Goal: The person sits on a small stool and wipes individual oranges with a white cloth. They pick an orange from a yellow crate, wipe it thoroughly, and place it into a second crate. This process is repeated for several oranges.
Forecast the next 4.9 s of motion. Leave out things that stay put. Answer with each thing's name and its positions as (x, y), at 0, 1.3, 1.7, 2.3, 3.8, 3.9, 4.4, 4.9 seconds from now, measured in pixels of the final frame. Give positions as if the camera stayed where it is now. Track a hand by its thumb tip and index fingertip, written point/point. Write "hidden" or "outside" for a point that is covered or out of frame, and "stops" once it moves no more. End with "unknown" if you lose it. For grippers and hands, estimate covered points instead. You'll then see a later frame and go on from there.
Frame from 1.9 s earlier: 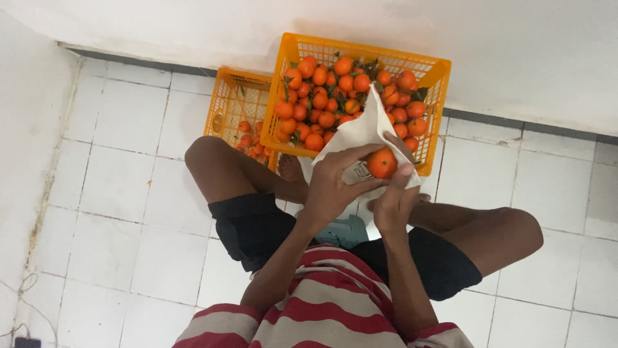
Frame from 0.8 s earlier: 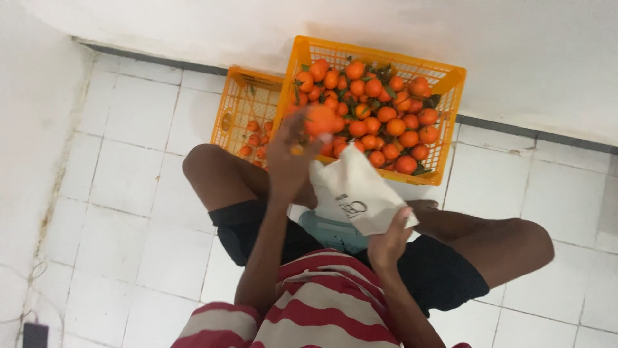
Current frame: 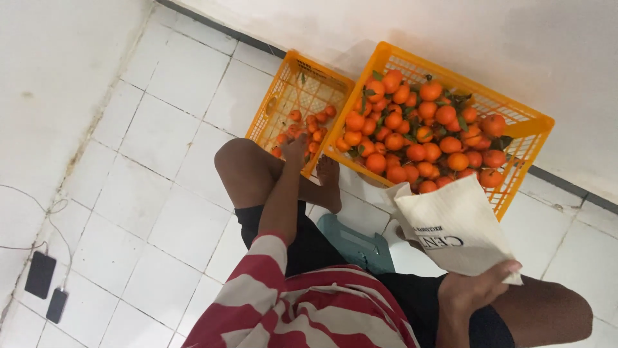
white printed cloth: (454, 226) (435, 220) (439, 224) (542, 259) (551, 259) (551, 260) (537, 256) (488, 230)
orange with green leaves: (450, 145) (450, 145) (450, 145) (450, 145) (450, 144) (447, 143) (455, 142) (462, 166)
left hand: (303, 133)/(296, 140) (314, 150)/(302, 145) (293, 131)/(287, 127) (357, 100)/(361, 84) (461, 150)/(432, 146) (454, 151)/(434, 145) (459, 155)/(452, 127) (466, 180)/(456, 151)
right hand: (518, 268)/(506, 243) (484, 254)/(460, 236) (503, 261)/(484, 234) outside/(585, 273) outside/(615, 266) outside/(616, 267) outside/(598, 260) (522, 240)/(514, 234)

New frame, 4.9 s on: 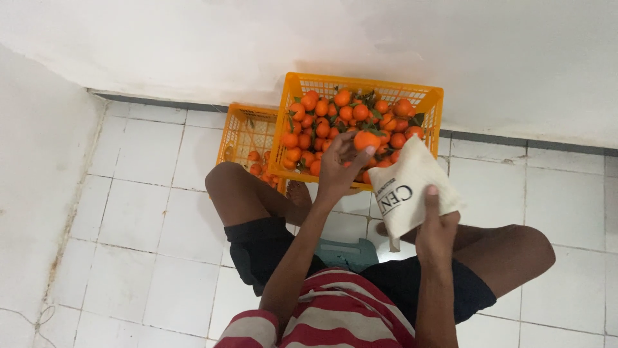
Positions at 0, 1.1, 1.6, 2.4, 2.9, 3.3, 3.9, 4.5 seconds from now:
white printed cloth: (410, 189) (391, 183) (392, 182) (391, 182) (387, 180) (387, 177) (388, 180) (387, 170)
orange with green leaves: (366, 142) (372, 168) (372, 167) (373, 171) (370, 168) (373, 169) (375, 172) (375, 178)
left hand: (371, 151)/(361, 133) (381, 184)/(367, 150) (378, 184)/(368, 150) (370, 188)/(371, 153) (374, 186)/(366, 151) (382, 187)/(371, 151) (380, 189)/(370, 156) (381, 198)/(368, 165)
right hand: (431, 185)/(435, 185) (392, 201)/(387, 169) (390, 207)/(391, 170) (399, 203)/(391, 171) (388, 212)/(386, 172) (392, 204)/(388, 168) (394, 207)/(390, 168) (396, 186)/(386, 155)

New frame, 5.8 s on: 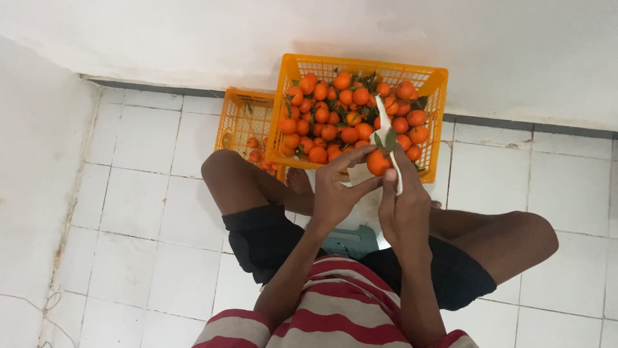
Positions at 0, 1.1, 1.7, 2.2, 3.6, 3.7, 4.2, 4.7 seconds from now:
white printed cloth: (386, 140) (372, 173) (386, 154) (380, 166) (378, 165) (381, 157) (367, 148) (370, 151)
orange with green leaves: (380, 162) (384, 159) (378, 162) (369, 155) (366, 154) (372, 161) (388, 167) (388, 164)
left hand: (388, 177)/(374, 144) (386, 177)/(375, 144) (387, 181)/(378, 143) (379, 171)/(367, 140) (380, 173)/(363, 138) (383, 179)/(368, 144) (392, 183)/(378, 148) (392, 179)/(380, 147)
right hand: (393, 174)/(395, 144) (422, 164)/(388, 148) (398, 173)/(388, 146) (387, 191)/(386, 151) (386, 190)/(381, 149) (391, 180)/(386, 145) (420, 158)/(399, 146) (419, 156)/(390, 141)

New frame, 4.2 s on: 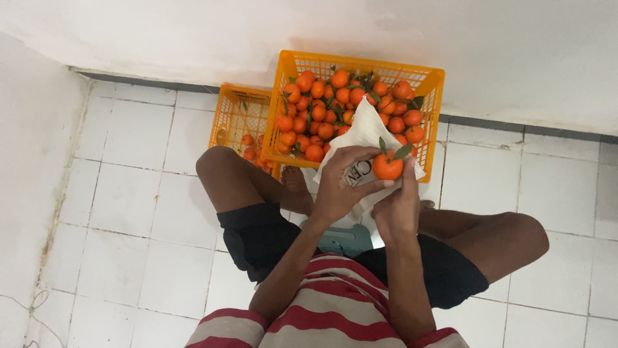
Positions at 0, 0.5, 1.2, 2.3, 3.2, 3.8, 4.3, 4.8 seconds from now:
white printed cloth: (367, 147) (370, 150) (374, 160) (381, 162) (388, 160) (392, 161) (391, 159) (389, 164)
orange with green leaves: (388, 166) (388, 163) (388, 161) (370, 157) (377, 157) (378, 158) (376, 153) (373, 157)
left hand: (392, 182)/(378, 147) (392, 178)/(380, 146) (389, 178)/(380, 145) (379, 171)/(365, 139) (377, 171)/(372, 142) (385, 176)/(376, 139) (375, 162)/(373, 136) (381, 175)/(369, 140)
right hand: (420, 157)/(398, 146) (419, 155)/(390, 140) (419, 154)/(389, 137) (389, 194)/(386, 147) (395, 189)/(395, 150) (399, 194)/(396, 154) (394, 196)/(393, 152) (393, 201)/(393, 156)

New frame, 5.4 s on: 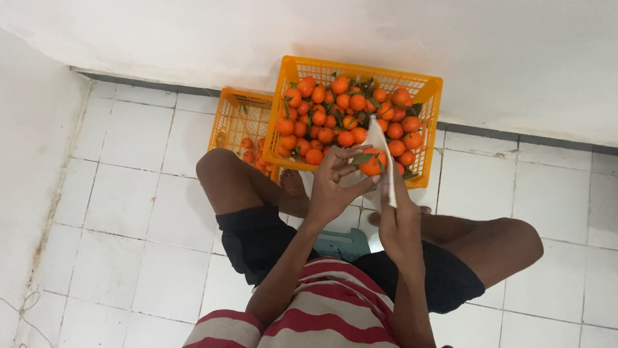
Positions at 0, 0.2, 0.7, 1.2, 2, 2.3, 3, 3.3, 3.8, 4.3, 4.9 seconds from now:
white printed cloth: (384, 159) (378, 155) (360, 156) (360, 169) (372, 156) (372, 162) (377, 168) (381, 165) (376, 162) (368, 162) (361, 181)
orange with green leaves: (373, 161) (382, 168) (383, 167) (382, 168) (367, 160) (362, 158) (359, 159) (365, 164) (365, 159) (384, 169) (375, 162)
left hand: (378, 180)/(364, 152) (385, 186)/(377, 151) (383, 179)/(374, 143) (383, 181)/(377, 148) (372, 180)/(356, 144) (368, 178)/(357, 143) (361, 172)/(357, 142) (367, 178)/(364, 148) (373, 176)/(363, 142) (388, 187)/(380, 154) (378, 179)/(369, 147)
right hand: (387, 196)/(389, 165) (408, 181)/(393, 168) (408, 161)/(379, 150) (398, 159)/(372, 151) (387, 189)/(386, 151) (387, 190)/(375, 150) (392, 186)/(373, 152) (394, 183)/(378, 149) (387, 187)/(382, 154) (405, 175)/(383, 159) (398, 166)/(368, 155)

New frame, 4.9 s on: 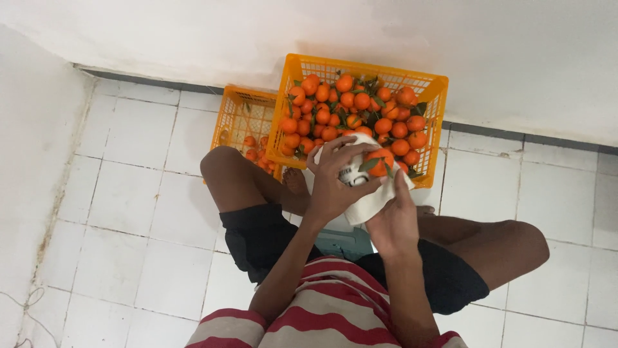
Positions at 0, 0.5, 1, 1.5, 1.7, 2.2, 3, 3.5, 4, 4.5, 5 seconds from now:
white printed cloth: (365, 181) (362, 172) (371, 169) (389, 165) (386, 161) (376, 166) (378, 163) (379, 164) (381, 163) (374, 159) (362, 159)
orange with green leaves: (380, 162) (383, 161) (386, 161) (376, 161) (374, 163) (364, 156) (368, 160) (372, 164) (374, 167) (380, 167) (385, 169)
left hand: (383, 179)/(374, 147) (392, 176)/(380, 140) (386, 176)/(384, 142) (383, 180)/(374, 144) (383, 181)/(371, 145) (372, 169)/(359, 139) (382, 175)/(367, 140) (377, 176)/(371, 146) (380, 182)/(374, 148) (387, 183)/(378, 148) (388, 187)/(380, 154)
right hand: (403, 167)/(373, 155) (405, 162)/(385, 151) (398, 165)/(407, 147) (403, 193)/(390, 151) (398, 189)/(390, 153) (386, 199)/(378, 160) (388, 179)/(374, 155) (392, 169)/(370, 165) (385, 189)/(387, 163) (414, 166)/(388, 166) (410, 161)/(389, 149)

